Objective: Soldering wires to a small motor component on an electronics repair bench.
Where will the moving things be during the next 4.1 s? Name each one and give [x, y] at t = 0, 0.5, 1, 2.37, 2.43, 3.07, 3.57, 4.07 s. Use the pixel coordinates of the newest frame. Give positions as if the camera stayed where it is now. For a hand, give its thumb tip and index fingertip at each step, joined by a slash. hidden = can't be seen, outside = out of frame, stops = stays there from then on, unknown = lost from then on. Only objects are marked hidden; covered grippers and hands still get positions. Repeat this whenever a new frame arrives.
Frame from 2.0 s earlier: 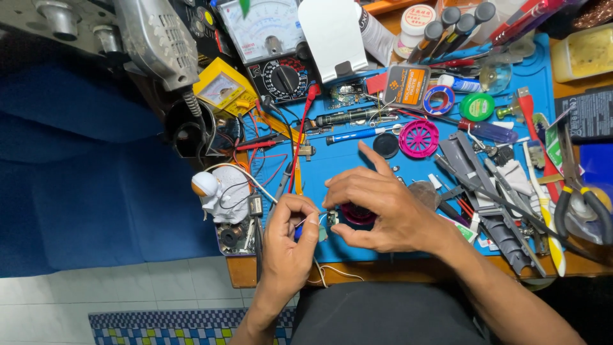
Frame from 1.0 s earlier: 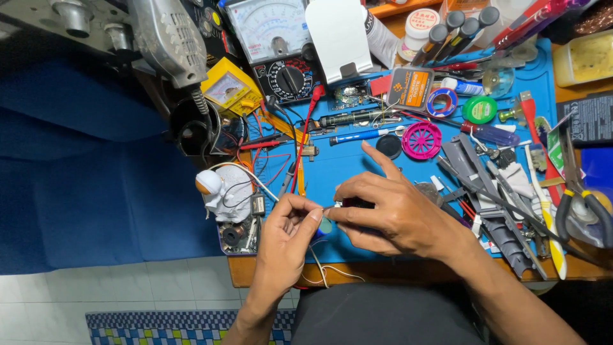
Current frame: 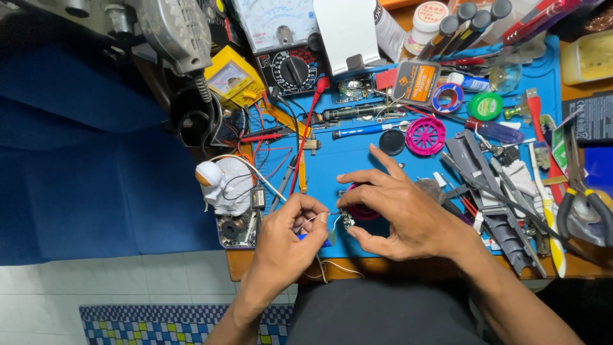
black and white soldering iron: hidden outside outside outside outside outside [499, 233] [463, 203]
left hand: [323, 218]/[325, 217] [314, 213]/[314, 210] [320, 216]/[321, 213] [317, 215]/[318, 209] [318, 215]/[319, 210] [317, 214]/[318, 208] [320, 218]/[321, 215] [325, 209]/[332, 209]
right hand: [349, 229]/[343, 207] [477, 179]/[496, 152] outside outside outside outside [510, 221]/[488, 214] [468, 184]/[443, 189]

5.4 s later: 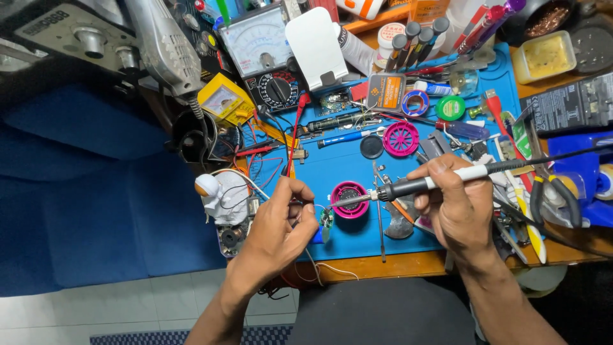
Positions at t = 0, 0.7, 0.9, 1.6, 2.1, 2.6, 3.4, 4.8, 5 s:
black and white soldering iron: [426, 183] [419, 177] [486, 141] [543, 76] [394, 175] [397, 176] stops
thin white wire: [314, 205] [317, 203] [320, 203] [317, 206] [316, 199] [314, 193] stops
left hand: [309, 206]/[312, 198] [309, 209]/[309, 202] [310, 211]/[309, 204] [311, 213]/[305, 208] [312, 209]/[306, 208] [308, 197]/[305, 200] stops
right hand: [434, 161]/[413, 174] [422, 166]/[410, 163] [495, 133]/[475, 127] [561, 59]/[540, 65] [392, 161]/[387, 168] [394, 157]/[387, 170] [398, 160]/[391, 170] stops

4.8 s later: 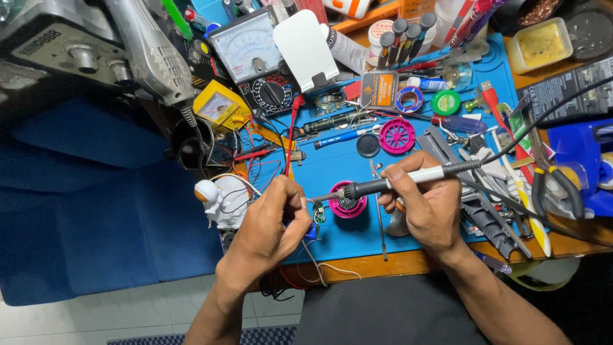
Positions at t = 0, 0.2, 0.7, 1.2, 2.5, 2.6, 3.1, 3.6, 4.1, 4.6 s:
black and white soldering iron: [393, 181] [393, 182] [393, 183] [393, 185] [396, 186] [396, 186] [396, 188] [427, 187] [405, 191] [397, 191]
right hand: [389, 165]/[383, 175] [389, 165]/[383, 176] [390, 166]/[384, 176] [391, 168]/[385, 177] [393, 169]/[387, 178] [394, 169]/[387, 178] [394, 171]/[387, 180] [427, 163]/[416, 174] [403, 170]/[394, 183] [392, 172]/[385, 183]

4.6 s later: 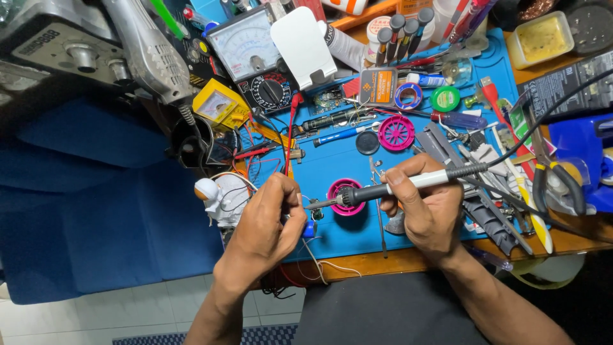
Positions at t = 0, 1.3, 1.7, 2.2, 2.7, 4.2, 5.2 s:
black and white soldering iron: [396, 188] [391, 190] [394, 190] [416, 182] [397, 187] [420, 192] [395, 197]
right hand: [391, 169]/[384, 180] [385, 178]/[379, 185] [392, 177]/[385, 182] [414, 168]/[407, 175] [390, 175]/[385, 180] [423, 178]/[412, 182] [390, 184]/[382, 191]

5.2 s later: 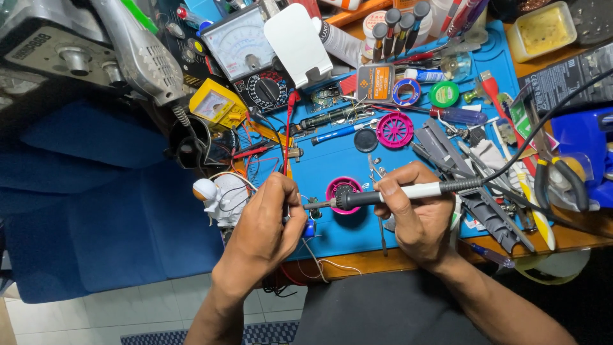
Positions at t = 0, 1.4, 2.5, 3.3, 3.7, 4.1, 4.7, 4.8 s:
black and white soldering iron: [393, 196] [402, 196] [402, 199] [411, 202] [417, 204] [423, 207] [416, 203] [416, 202]
right hand: [386, 183]/[379, 190] [402, 182]/[394, 188] [398, 188]/[392, 192] [406, 192]/[400, 194] [413, 195]/[410, 197] [417, 194]/[412, 200] [411, 185]/[401, 194] [410, 183]/[401, 194]

